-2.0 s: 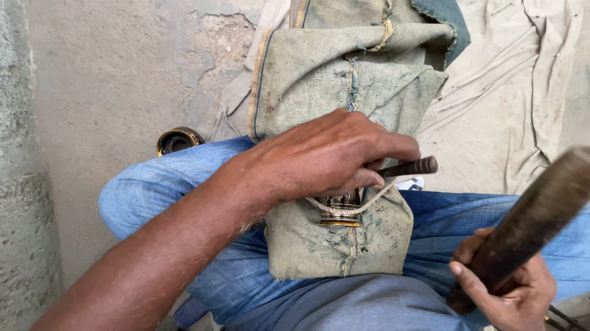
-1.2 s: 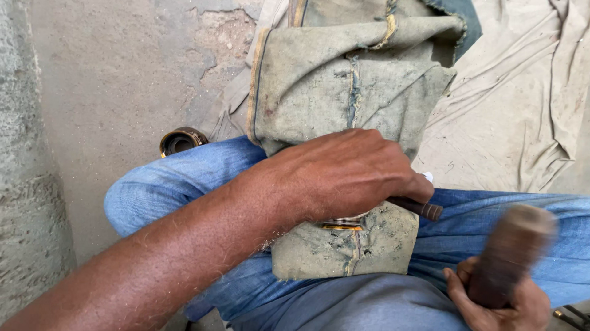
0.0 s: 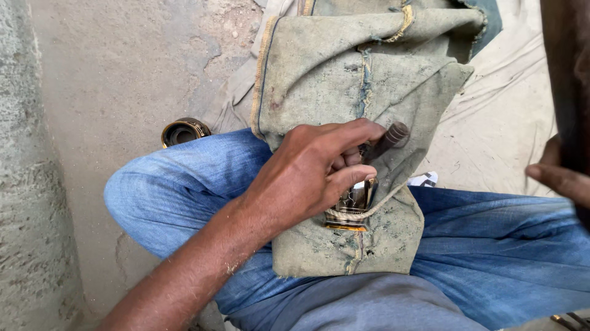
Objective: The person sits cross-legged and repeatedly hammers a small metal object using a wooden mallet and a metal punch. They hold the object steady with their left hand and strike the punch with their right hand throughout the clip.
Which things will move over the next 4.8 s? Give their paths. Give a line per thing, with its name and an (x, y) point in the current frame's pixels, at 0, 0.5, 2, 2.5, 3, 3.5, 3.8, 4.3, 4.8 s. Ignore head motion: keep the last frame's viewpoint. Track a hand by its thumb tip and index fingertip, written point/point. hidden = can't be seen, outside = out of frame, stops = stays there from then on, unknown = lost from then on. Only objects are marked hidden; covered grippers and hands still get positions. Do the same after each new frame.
wooden mallet stick: (569, 101) (448, 93) (566, 244) (573, 236) (517, 147) (481, 50) outside outside outside
dark metal punch: (383, 144) (343, 140) (403, 196) (373, 128) (383, 140) (344, 127) (329, 130) (328, 129) (312, 132)
left hand: (372, 176)/(380, 137) (355, 169)/(342, 136) (378, 187)/(414, 186) (366, 165)/(380, 121) (364, 174)/(382, 126) (352, 159)/(344, 121) (343, 156)/(333, 121) (339, 155)/(327, 116) (334, 153)/(317, 133)
right hand: (524, 184)/(543, 176) (485, 99)/(507, 85) (477, 259)/(498, 246) (509, 227)/(525, 203) (535, 185)/(549, 161) (524, 106)/(548, 96) (516, 91)/(541, 87) (512, 65)/(509, 40) (479, 49)/outside

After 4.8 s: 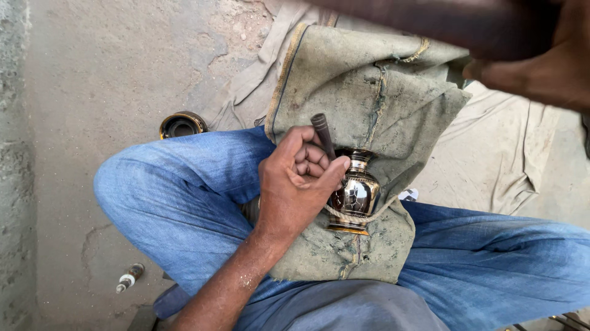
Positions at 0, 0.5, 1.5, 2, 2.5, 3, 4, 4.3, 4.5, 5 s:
wooden mallet stick: (452, 20) (530, 14) (395, 277) (415, 295) (415, 295) (415, 295) (415, 295) (401, 280) (387, 276) (488, 189)
dark metal punch: (325, 140) (325, 137) hidden hidden hidden hidden (318, 183) (372, 165) (385, 155) (408, 152)
small engraved black and brass vase: (353, 192) (353, 192) (366, 210) (366, 205) (361, 201) (359, 201) (367, 204) (389, 206) stops
left hand: (344, 161)/(330, 141) (345, 158)/(330, 141) (345, 244)/(344, 197) (354, 242)/(352, 182) (356, 246)/(356, 189) (343, 248)/(342, 199) (322, 200)/(328, 177) (370, 191)/(372, 162) (387, 185)/(386, 156) (399, 178)/(405, 146)
right hand: (479, 83)/(446, 30) (478, 65)/(466, 34) (414, 312)/(417, 277) (378, 221)/(387, 181) (371, 219)/(370, 173) (370, 220)/(366, 176) (385, 220)/(386, 179) (392, 283)/(402, 259) (400, 308)/(414, 299) (451, 236)/(459, 213)

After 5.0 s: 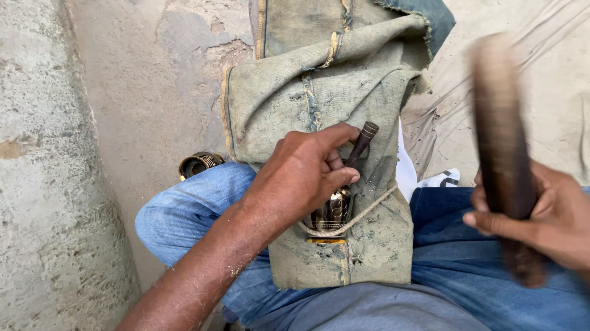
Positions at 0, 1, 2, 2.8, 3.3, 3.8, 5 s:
wooden mallet stick: (505, 158) (486, 191) (539, 160) (356, 113) (363, 116) (428, 127) (542, 169)
dark metal punch: (360, 147) (384, 167) (339, 146) (301, 165) (296, 173) (337, 164) (307, 172)
left hand: (355, 177)/(357, 141) (367, 197)/(383, 163) (341, 179)/(339, 146) (323, 180)/(302, 169) (321, 183)/(299, 181) (345, 190)/(332, 161) (325, 195)/(313, 166)
right hand: (475, 221)/(482, 191) (465, 234)/(482, 214) (478, 198)/(498, 151) (425, 104)/(376, 67) (433, 109)/(399, 58) (484, 168)/(472, 125) (474, 220)/(495, 189)

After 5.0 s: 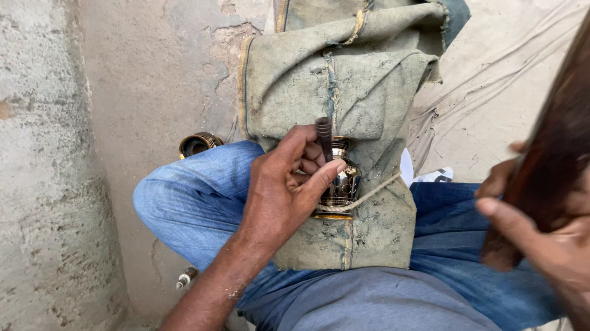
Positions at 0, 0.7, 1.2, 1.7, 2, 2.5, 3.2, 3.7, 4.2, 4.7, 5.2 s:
wooden mallet stick: (549, 147) (392, 95) (540, 52) (370, 132) (408, 82) (512, 124) (501, 199) (518, 209) (505, 206) (536, 196) (437, 130)
dark metal punch: (325, 143) (312, 148) (299, 167) (321, 156) (335, 149) (380, 158) (396, 194) (400, 189) (402, 196) (341, 159) (347, 162)
left hand: (342, 165)/(332, 137) (332, 162)/(311, 146) (330, 170)/(307, 173) (338, 172)/(318, 169) (350, 170)/(331, 146) (373, 183)/(376, 149) (371, 206)/(397, 185) (377, 198)/(406, 177) (376, 186)/(410, 186) (356, 183)/(340, 163) (359, 179)/(345, 152)
right hand: (479, 199)/(499, 171) (448, 79)/(407, 36) (460, 99)/(461, 56) (453, 120)/(395, 61) (483, 128)/(462, 73) (483, 212)/(497, 177) (433, 251)/(452, 238) (445, 256)/(464, 235) (433, 245)/(452, 234) (476, 203)/(489, 198) (498, 141)/(486, 116)

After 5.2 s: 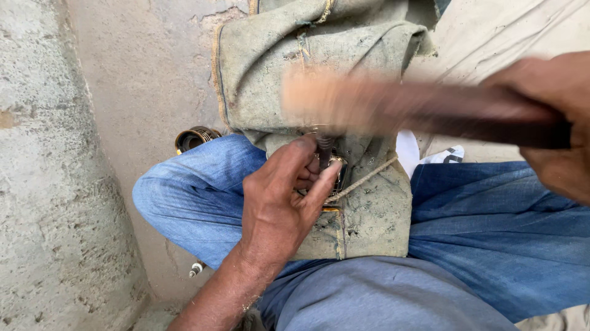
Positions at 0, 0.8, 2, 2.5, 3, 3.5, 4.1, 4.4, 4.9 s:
wooden mallet stick: (429, 109) (467, 140) (497, 150) (377, 155) (373, 155) (542, 146) (461, 205) (507, 184) (499, 172)
dark metal punch: (324, 151) (368, 147) (355, 104) (299, 96) (309, 113) (344, 147) (380, 179) (379, 171) (337, 140)
small engraved black and brass vase: (332, 182) (332, 182) (332, 182) (310, 172) (301, 179) (289, 201) stops
left hand: (339, 169)/(321, 141) (357, 177)/(362, 143) (340, 143)/(354, 104) (321, 109)/(310, 91) (329, 124)/(319, 107) (340, 178)/(347, 132) (358, 180)/(389, 164) (352, 183)/(384, 160) (335, 171)/(332, 140)
right hand: (498, 116)/(482, 89) (475, 196)/(477, 166) (452, 211)/(463, 174) (367, 208)/(360, 165) (368, 211)/(359, 171) (464, 211)/(478, 176) (443, 253)/(457, 227) (457, 243)/(468, 217) (486, 238)/(500, 203)

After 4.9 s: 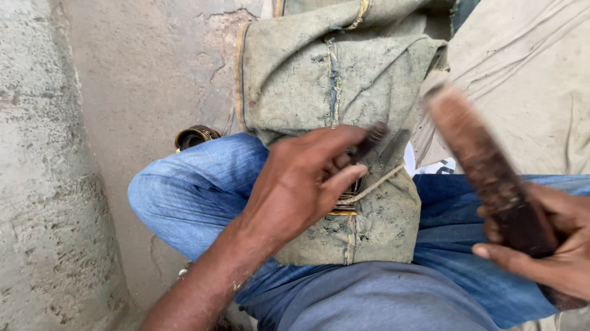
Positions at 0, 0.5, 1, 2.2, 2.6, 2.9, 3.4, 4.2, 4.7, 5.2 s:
wooden mallet stick: (498, 184) (464, 86) (452, 116) (390, 157) (544, 126) (485, 85) (275, 58) (376, 159) (397, 179) (393, 181)
dark metal punch: (367, 144) (336, 150) (389, 150) (310, 188) (310, 153) (283, 157) (280, 156) (288, 190) (307, 201) (309, 199)
small engraved black and brass vase: (347, 190) (347, 190) hidden (339, 174) (335, 171) stops
left hand: (363, 175)/(362, 144) (354, 171)/(335, 149) (379, 179)/(382, 146) (317, 214)/(313, 183) (318, 178)/(309, 143) (307, 170)/(296, 158) (303, 170)/(294, 165) (296, 195)/(293, 182) (316, 206)/(312, 192) (320, 203)/(316, 192)
right hand: (486, 246)/(498, 213) (527, 131)/(521, 92) (484, 174)/(489, 138) (393, 212)/(388, 165) (473, 195)/(501, 146) (468, 174)/(477, 117) (359, 52)/(294, 22) (333, 271)/(344, 208) (345, 268)/(359, 217) (345, 266)/(358, 216)

